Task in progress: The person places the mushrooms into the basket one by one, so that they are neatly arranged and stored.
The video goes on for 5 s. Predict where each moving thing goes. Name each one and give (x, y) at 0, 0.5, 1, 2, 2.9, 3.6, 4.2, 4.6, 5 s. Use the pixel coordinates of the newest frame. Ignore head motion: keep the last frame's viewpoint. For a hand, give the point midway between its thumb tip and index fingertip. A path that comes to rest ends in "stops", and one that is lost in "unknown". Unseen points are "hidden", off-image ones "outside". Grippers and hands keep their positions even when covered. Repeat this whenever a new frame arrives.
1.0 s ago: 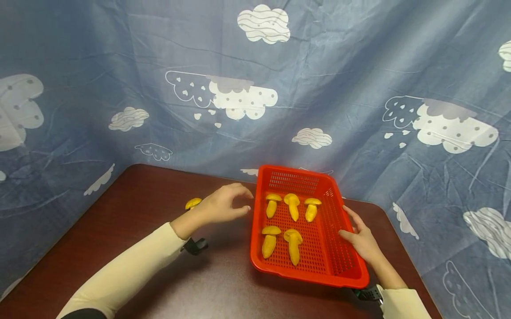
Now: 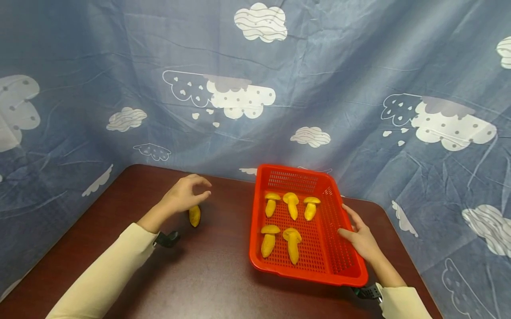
yellow mushroom: (194, 214) (194, 214) (194, 214) (194, 211) (194, 209) (199, 204) (210, 198) (221, 194) (233, 191)
left hand: (219, 192) (210, 195) (208, 199) (209, 202) (207, 200) (214, 193) (227, 187) (238, 183) (252, 180)

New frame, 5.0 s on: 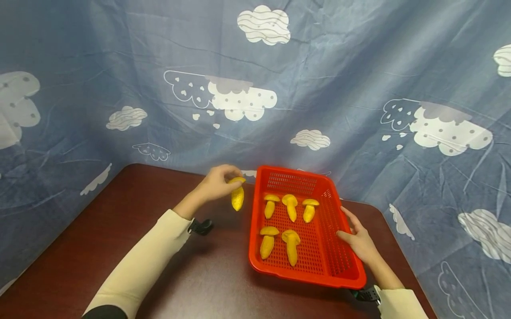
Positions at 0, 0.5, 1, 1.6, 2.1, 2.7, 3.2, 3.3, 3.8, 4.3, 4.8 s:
yellow mushroom: (237, 193) (255, 196) (277, 200) (304, 207) (310, 213) (312, 225) (312, 235) (312, 237) (313, 244) (314, 248) (313, 251)
left hand: (252, 181) (271, 183) (294, 187) (323, 195) (329, 201) (333, 216) (332, 226) (332, 229) (333, 236) (333, 241) (332, 243)

